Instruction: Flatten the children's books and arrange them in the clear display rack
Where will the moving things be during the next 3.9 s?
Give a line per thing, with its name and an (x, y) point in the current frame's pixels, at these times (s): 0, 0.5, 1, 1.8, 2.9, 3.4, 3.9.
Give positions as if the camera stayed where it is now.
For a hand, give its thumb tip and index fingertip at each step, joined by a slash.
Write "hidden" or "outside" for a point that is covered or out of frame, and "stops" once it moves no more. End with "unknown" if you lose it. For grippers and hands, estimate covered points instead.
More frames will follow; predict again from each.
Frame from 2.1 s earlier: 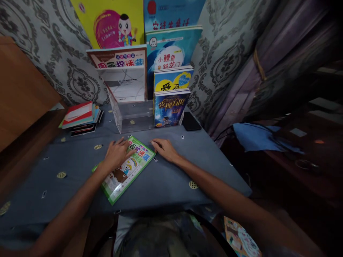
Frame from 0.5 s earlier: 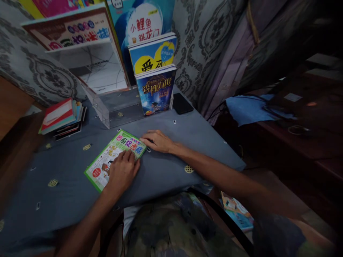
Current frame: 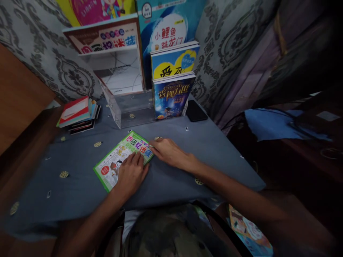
left hand: (147, 163)/(144, 158) (145, 163)/(142, 154) (139, 151)/(136, 145) (142, 180)/(143, 171) (137, 178)/(147, 170) (138, 139)/(142, 134) (140, 185)/(149, 173)
right hand: (150, 149)/(151, 150) (149, 158)/(145, 152) (138, 139)/(135, 133) (140, 147)/(136, 143) (153, 188)/(144, 186) stops

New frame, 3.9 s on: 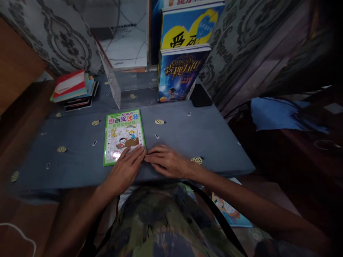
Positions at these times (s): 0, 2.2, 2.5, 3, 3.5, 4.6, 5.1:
green picture puzzle book: (124, 136) (130, 113) (128, 111) (114, 23) (110, 5) (120, 22) (119, 20)
left hand: (139, 162)/(148, 152) (101, 104)/(108, 98) (104, 110)/(110, 104) (74, 27)/(76, 26) (82, 11)/(82, 1) (91, 22)/(96, 28) (89, 20)/(96, 30)
right hand: (152, 163)/(142, 162) (148, 110)/(145, 112) (150, 109)/(151, 115) (149, 12)/(148, 28) (145, 4)/(146, 18) (142, 19)/outside (134, 24)/outside

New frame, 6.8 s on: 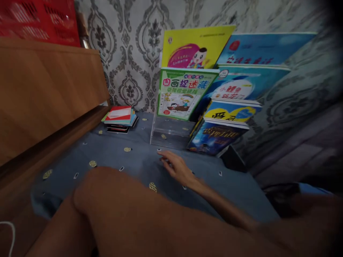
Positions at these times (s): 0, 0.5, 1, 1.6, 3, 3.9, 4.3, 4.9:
red picture puzzle book: (119, 114) (121, 112) (121, 111) (127, 136) (136, 171) (166, 186) stops
right hand: (164, 159)/(155, 153) (168, 171)/(161, 169) (168, 170)/(161, 168) (167, 171)/(160, 169) (168, 171)/(160, 167) (164, 169)/(158, 158) (167, 169)/(166, 157) (177, 170)/(176, 158)

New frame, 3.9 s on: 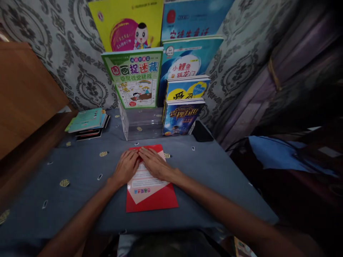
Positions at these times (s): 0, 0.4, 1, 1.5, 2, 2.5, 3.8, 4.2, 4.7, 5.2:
red picture puzzle book: (149, 177) (149, 176) (149, 177) (147, 177) (127, 173) (128, 171) (130, 163) stops
left hand: (137, 159)/(141, 157) (137, 159)/(140, 157) (136, 159)/(140, 153) (141, 159)/(142, 151) (143, 155)/(145, 148) (157, 175)/(159, 162) (140, 182)/(153, 171) (120, 192)/(136, 179) (107, 197)/(119, 186) (108, 163)/(114, 157)
right hand: (144, 162)/(136, 153) (146, 161)/(144, 149) (155, 159)/(153, 148) (159, 154)/(155, 147) (156, 156)/(152, 157) (157, 154)/(156, 161) (154, 164)/(154, 168) (153, 164)/(153, 169) (151, 167)/(150, 170) (121, 195)/(119, 190)

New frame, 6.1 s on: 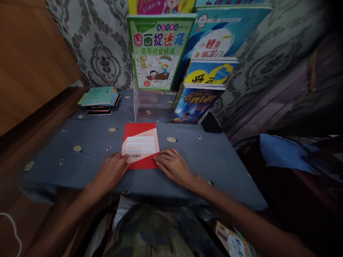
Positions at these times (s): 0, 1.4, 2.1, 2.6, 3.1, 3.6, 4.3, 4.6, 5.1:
red picture puzzle book: (140, 146) (141, 145) (149, 172) (148, 129) (148, 145) stops
left hand: (127, 162)/(127, 160) (132, 175)/(131, 158) (116, 197)/(129, 186) (125, 122)/(134, 125) (134, 136)/(133, 132) (139, 132)/(141, 127) (154, 131)/(157, 127) (161, 132)/(165, 127) (163, 132)/(168, 128)
right hand: (157, 162)/(152, 161) (157, 172)/(151, 158) (178, 201)/(165, 189) (164, 143)/(161, 147) (159, 145)/(166, 152) (166, 141)/(162, 139) (166, 142)/(162, 142) (166, 142)/(162, 142) (170, 138)/(164, 137)

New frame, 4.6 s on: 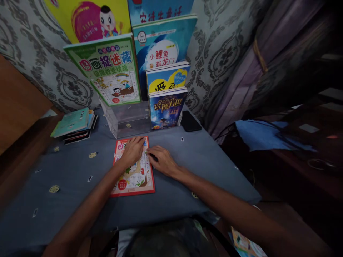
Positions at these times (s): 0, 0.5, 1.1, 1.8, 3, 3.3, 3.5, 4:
left hand: (142, 145)/(146, 139) (144, 144)/(149, 139) (145, 153)/(153, 148) (143, 174)/(154, 170) (132, 207)/(146, 193) (109, 213)/(125, 195) (103, 209)/(117, 192) (104, 212)/(118, 197)
right hand: (148, 156)/(145, 157) (151, 151)/(146, 151) (152, 146)/(147, 143) (149, 150)/(145, 148) (154, 198)/(142, 190) (153, 198)/(141, 189) (153, 198)/(141, 190) (151, 198)/(141, 194)

